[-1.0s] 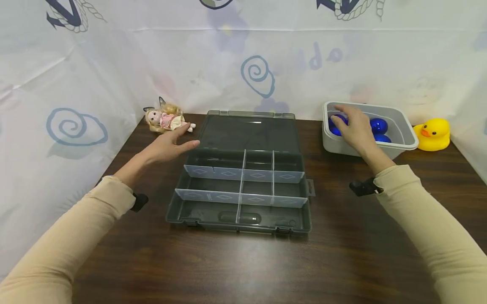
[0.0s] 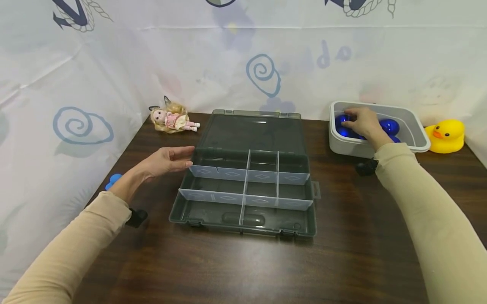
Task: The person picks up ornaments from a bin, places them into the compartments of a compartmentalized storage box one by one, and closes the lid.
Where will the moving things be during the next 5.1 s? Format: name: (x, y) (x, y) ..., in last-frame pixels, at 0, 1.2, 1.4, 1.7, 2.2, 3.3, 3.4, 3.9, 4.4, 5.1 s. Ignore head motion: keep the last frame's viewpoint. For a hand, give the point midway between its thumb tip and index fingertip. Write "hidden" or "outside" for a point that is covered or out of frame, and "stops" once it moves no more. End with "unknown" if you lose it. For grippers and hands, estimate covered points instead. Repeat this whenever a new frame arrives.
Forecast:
shiny blue ball ornament: (344, 123) (349, 106) (321, 108) (272, 126) (238, 150) (230, 163) stops
matte blue ball ornament: (343, 133) (343, 133) (343, 133) (343, 133) (343, 133) (343, 133) (343, 133) (343, 133) (345, 132) (350, 119)
right hand: (337, 118) (344, 101) (319, 103) (269, 122) (234, 147) (274, 123) (295, 116) (334, 127) (336, 132) (344, 113)

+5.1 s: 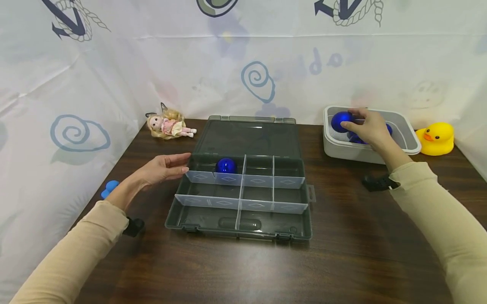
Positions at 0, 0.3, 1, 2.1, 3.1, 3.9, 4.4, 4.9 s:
matte blue ball ornament: (342, 122) (328, 118) (269, 155) (257, 170) stops
glittery blue ball ornament: (357, 129) (357, 129) (357, 129) (357, 129) (357, 129) (355, 132) (354, 132) (357, 117)
right hand: (337, 117) (326, 113) (267, 152) (283, 144) (355, 119) (349, 125) (348, 125) (355, 111)

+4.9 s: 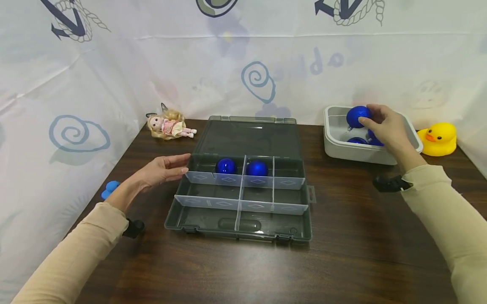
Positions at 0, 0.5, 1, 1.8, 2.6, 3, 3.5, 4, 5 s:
glittery blue ball ornament: (358, 117) (330, 119) (297, 148) (287, 170) stops
shiny blue ball ornament: (357, 141) (357, 141) (357, 141) (357, 141) (357, 141) (357, 141) (350, 140) (350, 129) (259, 156)
right hand: (356, 111) (329, 116) (296, 145) (288, 168) (351, 129) (348, 137) (344, 139) (345, 123) (257, 153)

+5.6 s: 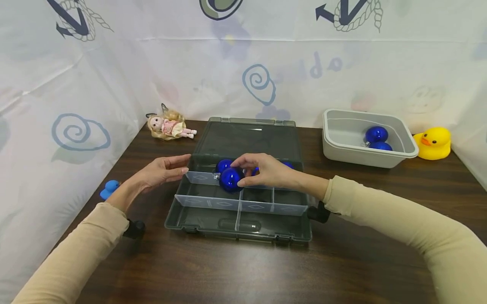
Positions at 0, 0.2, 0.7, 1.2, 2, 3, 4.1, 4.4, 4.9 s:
shiny blue ball ornament: (231, 179) (227, 184) (218, 191) stops
shiny blue ball ornament: (376, 135) (376, 135) (376, 135) (376, 135) (377, 135) (370, 135) (354, 118) (320, 128) (274, 170)
right hand: (230, 176) (228, 179) (249, 163) (333, 125) (372, 121) (364, 129) (349, 112) (317, 125) (270, 166)

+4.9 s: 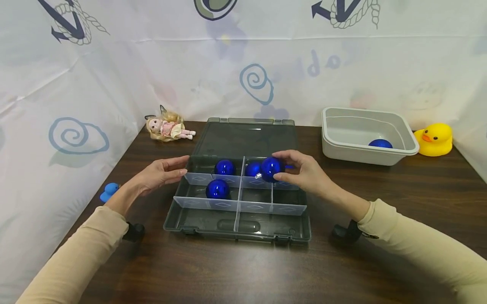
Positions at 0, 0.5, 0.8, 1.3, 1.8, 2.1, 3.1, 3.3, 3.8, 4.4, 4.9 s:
shiny blue ball ornament: (272, 170) (260, 184) (258, 190) (258, 194) stops
glittery blue ball ornament: (380, 144) (380, 144) (380, 144) (380, 144) (380, 144) (384, 145) (373, 140) (368, 129) (338, 137) (301, 185) (290, 192)
right hand: (269, 166) (254, 182) (252, 188) (267, 174) (360, 128) (370, 135) (367, 135) (365, 125) (338, 134) (298, 177) (288, 188)

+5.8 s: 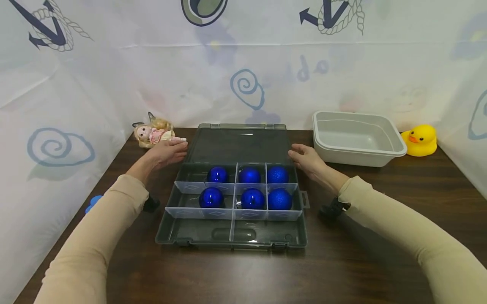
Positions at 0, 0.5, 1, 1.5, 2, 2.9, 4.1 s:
gray compartment storage box with hinged lid: (235, 188) (236, 182) (235, 173) (231, 163) (231, 165) (234, 166) (236, 164)
left hand: (180, 143) (182, 138) (175, 129) (168, 125) (163, 149) (174, 167) (271, 180)
right hand: (285, 149) (285, 142) (287, 133) (286, 131) (287, 146) (284, 163) (295, 194)

